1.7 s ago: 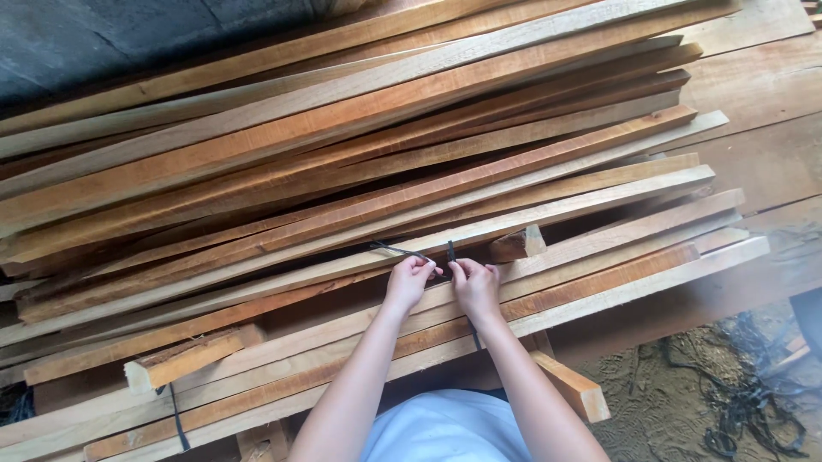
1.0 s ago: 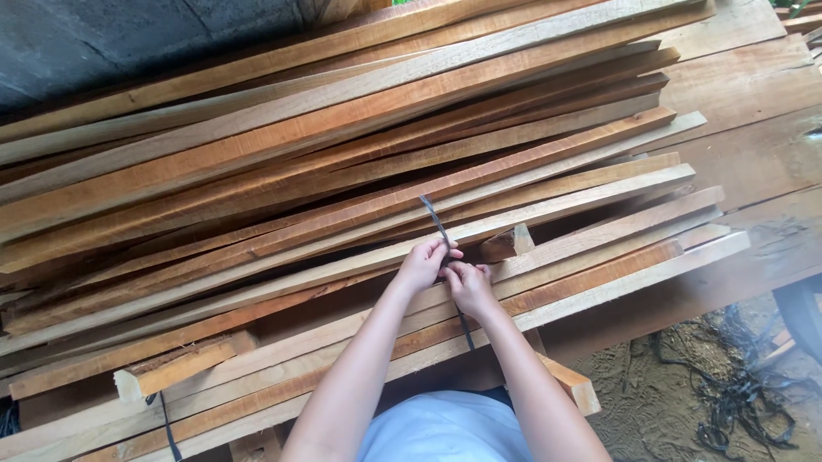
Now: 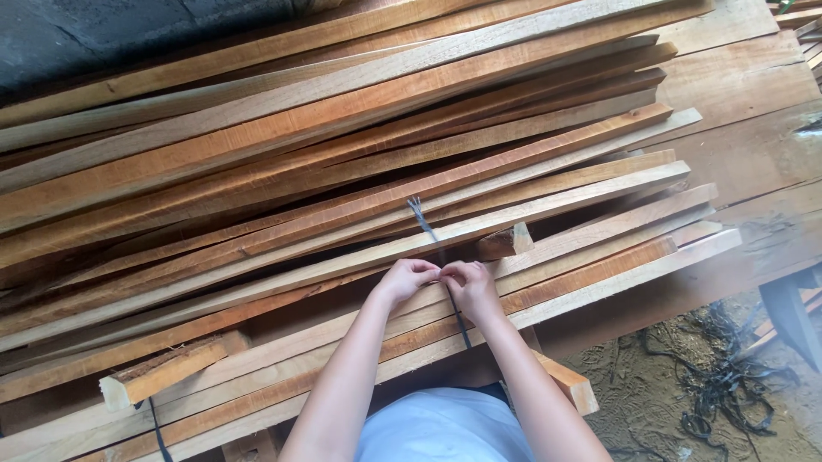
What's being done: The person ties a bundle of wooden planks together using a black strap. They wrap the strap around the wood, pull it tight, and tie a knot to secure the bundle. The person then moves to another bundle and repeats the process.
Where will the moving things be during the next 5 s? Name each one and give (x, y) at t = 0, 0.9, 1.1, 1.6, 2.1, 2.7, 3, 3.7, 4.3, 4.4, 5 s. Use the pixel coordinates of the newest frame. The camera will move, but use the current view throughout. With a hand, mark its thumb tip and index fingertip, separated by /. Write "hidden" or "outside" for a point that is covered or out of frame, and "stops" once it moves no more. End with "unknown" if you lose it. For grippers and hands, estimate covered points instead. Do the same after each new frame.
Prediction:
right hand: (444, 281)/(443, 277) (448, 280)/(449, 285) (449, 280)/(448, 276) (444, 279)/(444, 278) (432, 284)/(446, 288) (447, 280)/(454, 285) (458, 298)/(461, 304) (451, 285)/(448, 288) stops

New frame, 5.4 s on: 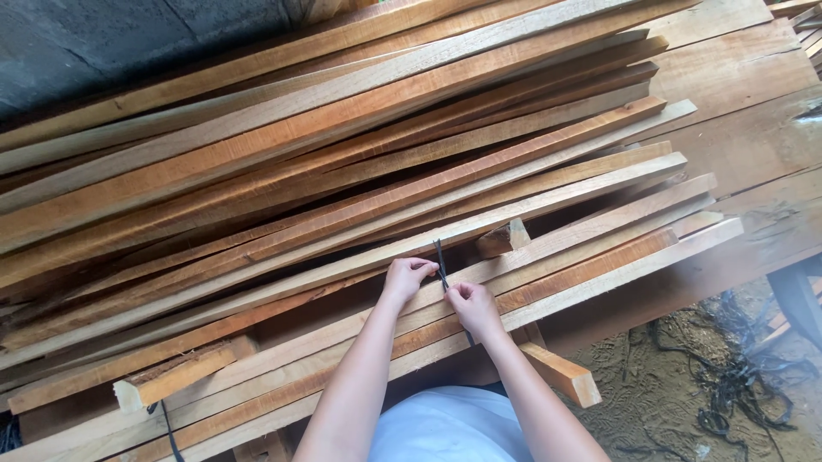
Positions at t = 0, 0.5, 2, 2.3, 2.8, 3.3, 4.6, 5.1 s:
tied bundle of wooden planks: (379, 350) (379, 350) (363, 358) (363, 357) (359, 371) (366, 397) (369, 407) (365, 411)
black strap: (444, 278) (439, 277) (450, 273) (454, 273) (466, 293) (483, 324) (496, 365) (498, 369)
left hand: (437, 270)/(436, 268) (432, 262)/(430, 259) (355, 339)/(334, 339) (358, 340)/(337, 340) (355, 365)/(330, 346) (353, 402)/(333, 359) (368, 410)/(337, 373) (369, 413)/(333, 374)
right hand: (449, 291)/(446, 301) (437, 272)/(435, 270) (373, 334)/(399, 305) (376, 336)/(400, 310) (383, 358)/(400, 313) (409, 376)/(407, 326) (415, 404)/(410, 351) (409, 409)/(406, 350)

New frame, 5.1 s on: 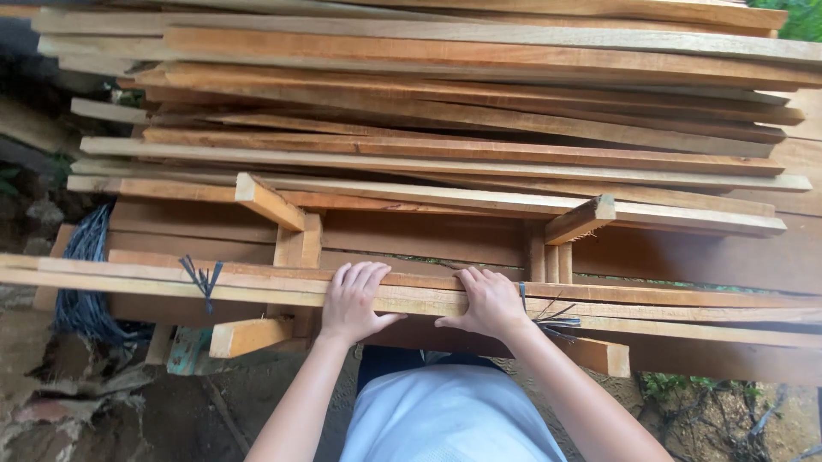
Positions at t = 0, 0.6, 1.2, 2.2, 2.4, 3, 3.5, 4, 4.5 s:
tied bundle of wooden planks: (411, 299) (364, 299) (341, 290) (404, 303) (398, 305) (400, 308) (389, 310) (369, 276) (373, 275)
black strap: (534, 321) (510, 292) hidden (523, 317) (521, 324) (520, 328) (532, 323) (488, 298) (488, 298)
left hand: (403, 317)/(389, 269) (257, 290)/(283, 281) (247, 290)/(276, 277) (406, 289)/(415, 296) (419, 289)/(421, 299) (415, 300)/(422, 302) (372, 305)/(384, 314) (320, 277)/(354, 284) (316, 286)/(343, 285)
right hand: (442, 323)/(457, 275) (264, 285)/(290, 274) (240, 269)/(259, 272) (468, 292)/(470, 278) (485, 291)/(483, 283) (479, 296)/(471, 286) (420, 279)/(437, 294) (392, 249)/(430, 246) (389, 244)/(418, 250)

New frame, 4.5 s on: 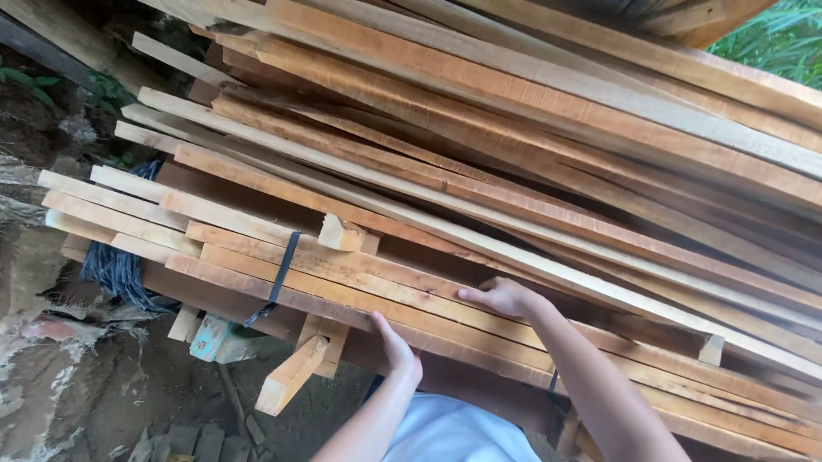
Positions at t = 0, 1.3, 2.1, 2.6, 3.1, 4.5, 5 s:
tied bundle of wooden planks: (430, 318) (452, 322) (462, 319) (451, 320) (417, 305) (434, 313) (435, 320)
black strap: (554, 385) (563, 381) (562, 366) (565, 378) (543, 342) (559, 342) (553, 387)
left hand: (371, 318)/(392, 314) (378, 310)/(377, 320) (477, 336)/(463, 346) (455, 367)/(458, 365) (233, 317)/(248, 308) (230, 343)/(244, 337) (382, 350)/(390, 343)
right hand: (460, 296)/(480, 301) (536, 323)/(540, 309) (542, 322)/(552, 323) (509, 314)/(515, 290) (272, 288)/(281, 239) (430, 303)/(430, 288) (460, 314)/(490, 306)

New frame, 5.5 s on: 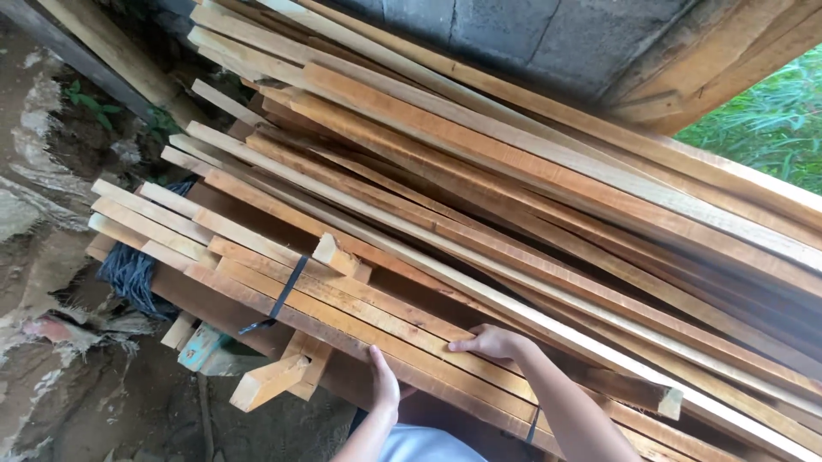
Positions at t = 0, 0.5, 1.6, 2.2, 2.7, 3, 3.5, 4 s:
tied bundle of wooden planks: (411, 349) (415, 367) (417, 359) (411, 356) (421, 334) (421, 332) (421, 335) (433, 343)
black strap: (533, 426) (537, 449) (548, 430) (549, 423) (550, 390) (549, 392) (546, 396) (543, 399)
left hand: (370, 349)/(371, 347) (358, 375)/(377, 365) (356, 335)/(378, 333) (341, 309)/(360, 312) (353, 321)/(372, 327) (357, 315)/(373, 326) (427, 317)/(409, 339) (471, 356)/(482, 362)
right hand: (450, 349)/(473, 338) (446, 389)/(481, 365) (445, 405)/(461, 351) (460, 406)/(463, 357) (464, 384)/(466, 336) (463, 372)/(477, 340) (451, 360)/(477, 343) (485, 342)/(491, 348)

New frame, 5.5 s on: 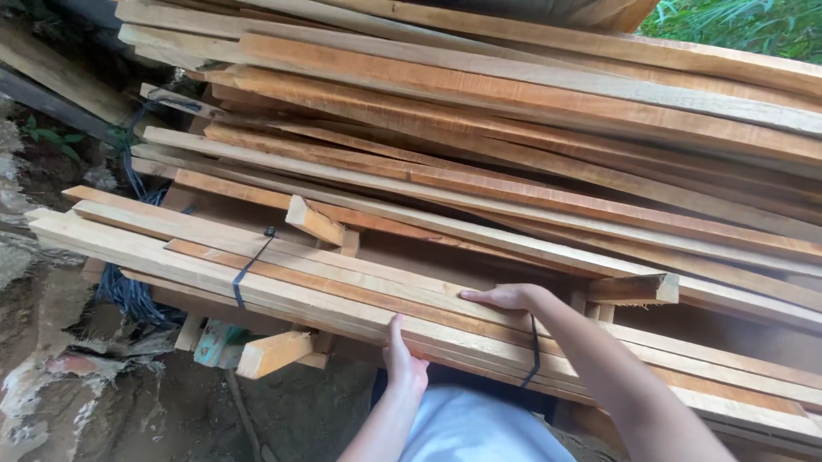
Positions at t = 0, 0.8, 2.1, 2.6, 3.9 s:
tied bundle of wooden planks: (417, 318) (430, 304) (427, 301) stops
black strap: (534, 349) (531, 337) (529, 341) (533, 314) (526, 334)
left hand: (395, 317)/(404, 327) (416, 318)/(420, 348) (361, 294)/(333, 278) (322, 299)/(341, 303) (320, 275)/(340, 305)
right hand: (462, 294)/(481, 305) (463, 291)/(500, 295) (503, 279)/(519, 296) (385, 271)/(407, 278) (502, 308)/(522, 312)

